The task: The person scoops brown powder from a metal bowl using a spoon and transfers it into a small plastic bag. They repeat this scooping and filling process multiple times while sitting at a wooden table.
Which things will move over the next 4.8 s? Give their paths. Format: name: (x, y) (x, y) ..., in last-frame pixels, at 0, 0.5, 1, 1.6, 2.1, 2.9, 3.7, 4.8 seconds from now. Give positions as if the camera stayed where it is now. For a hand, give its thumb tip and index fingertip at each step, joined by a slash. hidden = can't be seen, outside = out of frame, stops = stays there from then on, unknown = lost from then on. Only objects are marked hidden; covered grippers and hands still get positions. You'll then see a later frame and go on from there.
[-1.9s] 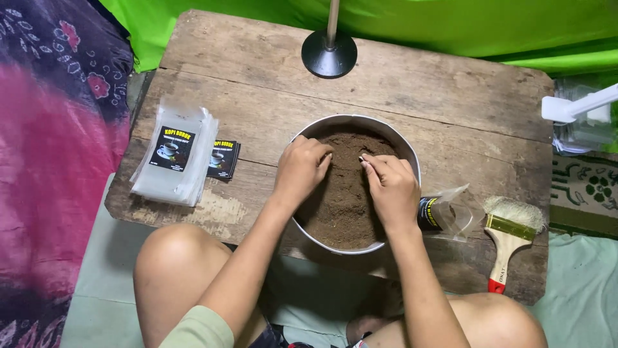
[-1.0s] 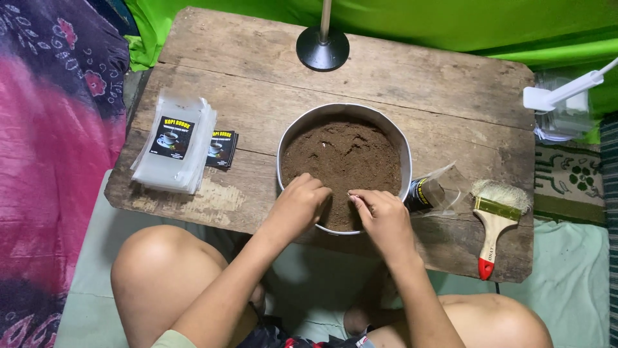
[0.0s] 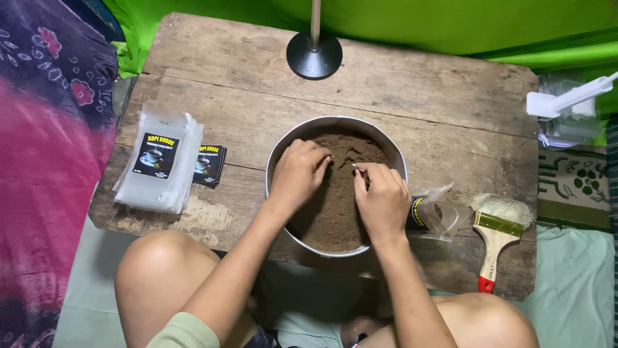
small metal spoon: (329, 159) (317, 178) hidden hidden hidden (314, 167) (314, 169) hidden
small metal spoon: (355, 166) (339, 181) (360, 206) (346, 210) (345, 193) (361, 170) (346, 180) (357, 193)
left hand: (326, 161)/(328, 157) (313, 181)/(315, 178) (300, 195)/(300, 197) (325, 211)/(316, 215) (328, 190)/(324, 198) (318, 180)/(321, 176) (312, 171)/(315, 169) (306, 183)/(307, 180)
right hand: (361, 175)/(359, 169) (346, 186)/(343, 182) (363, 209)/(360, 204) (350, 207)/(346, 204) (350, 193)/(346, 189) (364, 175)/(357, 169) (353, 185)/(345, 180) (360, 197)/(355, 194)

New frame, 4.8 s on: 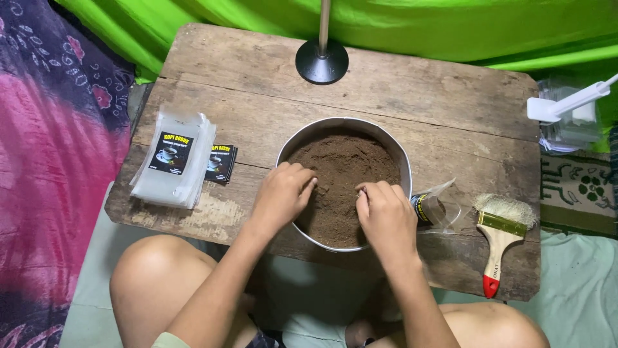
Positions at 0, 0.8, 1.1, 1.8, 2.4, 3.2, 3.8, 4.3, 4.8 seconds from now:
small metal spoon: hidden (321, 205) hidden hidden (321, 179) (325, 169) (335, 190) (333, 196) (330, 203)
small metal spoon: (361, 191) (352, 208) (343, 208) (360, 201) (365, 176) (359, 172) (356, 180) (352, 212) (351, 198)
left hand: (313, 181)/(314, 178) (322, 191)/(312, 200) (333, 215)/(325, 222) (315, 185)/(307, 191) (318, 179)/(320, 177) (323, 170)/(325, 169) (335, 189)/(337, 189) (322, 213)/(320, 216) (326, 206)/(325, 208)
right hand: (364, 195)/(359, 192) (358, 196)/(357, 198) (349, 202)/(345, 202) (365, 186)/(363, 192) (365, 175)/(363, 172) (361, 173)/(354, 170) (361, 180)/(353, 178) (353, 214)/(347, 210) (359, 200)/(351, 194)

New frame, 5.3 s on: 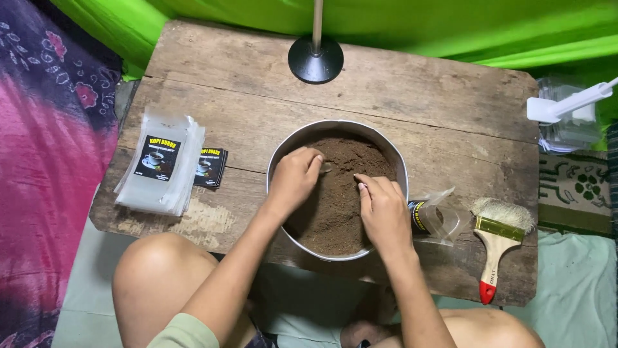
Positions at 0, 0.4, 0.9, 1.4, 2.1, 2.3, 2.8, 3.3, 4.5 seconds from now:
small metal spoon: (323, 168) (327, 172) (314, 191) (314, 197) (317, 195) stops
small metal spoon: (358, 181) (351, 177) (335, 200) (336, 209) (333, 212) (335, 209) (344, 209) (344, 205) (341, 198)
left hand: (319, 159)/(324, 162) (322, 166)/(329, 170) (312, 181)/(317, 184) (311, 187)/(315, 190) (311, 182)/(317, 187) stops
right hand: (365, 186)/(357, 177) (358, 185)/(351, 174) (350, 205)/(336, 201) (351, 216)/(339, 213) (349, 218)/(335, 215) (352, 216)/(337, 212) (360, 211)/(350, 208) (368, 207)/(353, 208) (364, 202)/(349, 200)

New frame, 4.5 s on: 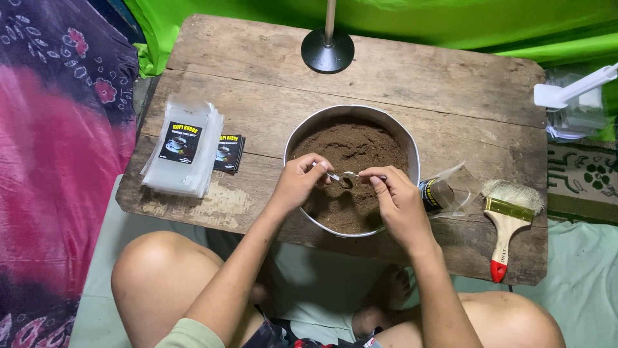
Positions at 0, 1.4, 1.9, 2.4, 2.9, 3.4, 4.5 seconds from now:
small metal spoon: (332, 175) (364, 160) (421, 175) (371, 162) (343, 165) (335, 164) (330, 174)
small metal spoon: (353, 175) (364, 185) stops
open labeled plastic bag with powder: (444, 192) (445, 193) (423, 186) (437, 190) (440, 190) stops
left hand: (325, 164)/(331, 169) (350, 146)/(358, 151) (411, 180)/(418, 176) (352, 155)/(363, 156) (328, 159)/(338, 160) (325, 162)/(333, 162) (327, 177)/(329, 172)
right hand: (375, 178)/(361, 177) (413, 196)/(494, 162) (393, 188)/(418, 157) (414, 193)/(456, 158) (412, 192)/(451, 162) (412, 199)/(448, 165) (361, 197)/(359, 180)

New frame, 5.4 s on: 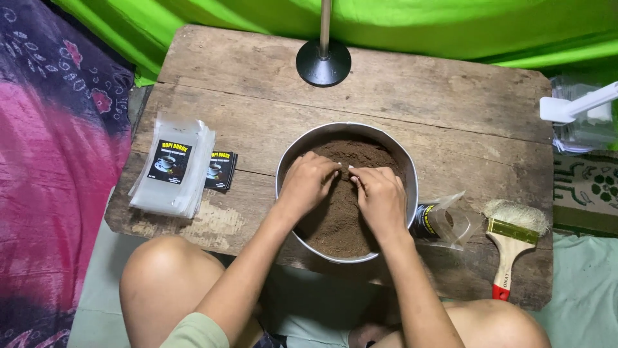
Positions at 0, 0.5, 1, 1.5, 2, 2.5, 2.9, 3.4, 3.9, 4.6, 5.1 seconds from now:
small metal spoon: (339, 166) (327, 203) (321, 212) (333, 200) (337, 178) (331, 175) (319, 215) (322, 203) (329, 193) (320, 176) hidden
small metal spoon: (351, 169) (350, 211) (353, 217) (351, 204) (351, 179) (356, 178) (360, 219) (354, 204) (351, 193) (368, 189) (360, 209)
left hand: (335, 174)/(338, 169) (324, 214)/(326, 209) (318, 221)/(322, 220) (330, 201)/(332, 199) (333, 182)/(337, 177) (331, 176)/(333, 172) (316, 215)/(320, 212) (319, 212)/(325, 209) (327, 196)/(331, 193) (317, 177)/(319, 173) (310, 197)/(306, 199)
right hand: (355, 179)/(350, 171) (357, 216)/(351, 208) (356, 230)/(350, 222) (356, 207)/(351, 202) (356, 184)/(351, 177) (358, 182)/(355, 177) (364, 220)/(358, 214) (361, 216)/(355, 209) (357, 197)/(353, 191) (370, 190)/(368, 185) (364, 213)/(362, 209)

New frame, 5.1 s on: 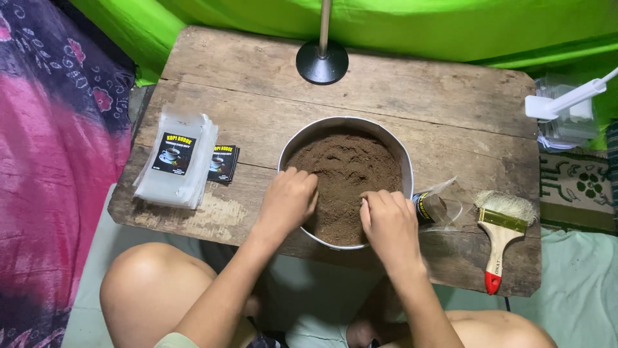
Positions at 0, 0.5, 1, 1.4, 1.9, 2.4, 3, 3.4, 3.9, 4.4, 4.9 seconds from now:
small metal spoon: hidden hidden hidden hidden hidden hidden (325, 156) (337, 163) (337, 192) (338, 184) (339, 175)
small metal spoon: (361, 199) (353, 219) (352, 216) (360, 193) (368, 167) (354, 181) (361, 157) (354, 165) (351, 192) (349, 204) (349, 176)
left hand: (315, 188)/(311, 190) (329, 207)/(324, 213) (332, 205)/(323, 209) (322, 188)/(313, 194) (315, 158)/(315, 158) (316, 161)/(319, 157) (321, 157)/(324, 153) (335, 166)/(338, 161) (335, 196)/(338, 189) (327, 206)/(329, 206) (334, 179)/(338, 175)
right hand: (365, 202)/(363, 198) (361, 210)/(358, 209) (357, 207)/(356, 207) (362, 192)/(363, 195) (370, 167)/(367, 162) (357, 184)/(351, 180) (364, 169)/(359, 158) (358, 170)/(351, 162) (357, 198)/(350, 190) (353, 211)/(346, 204) (355, 180)/(350, 174)

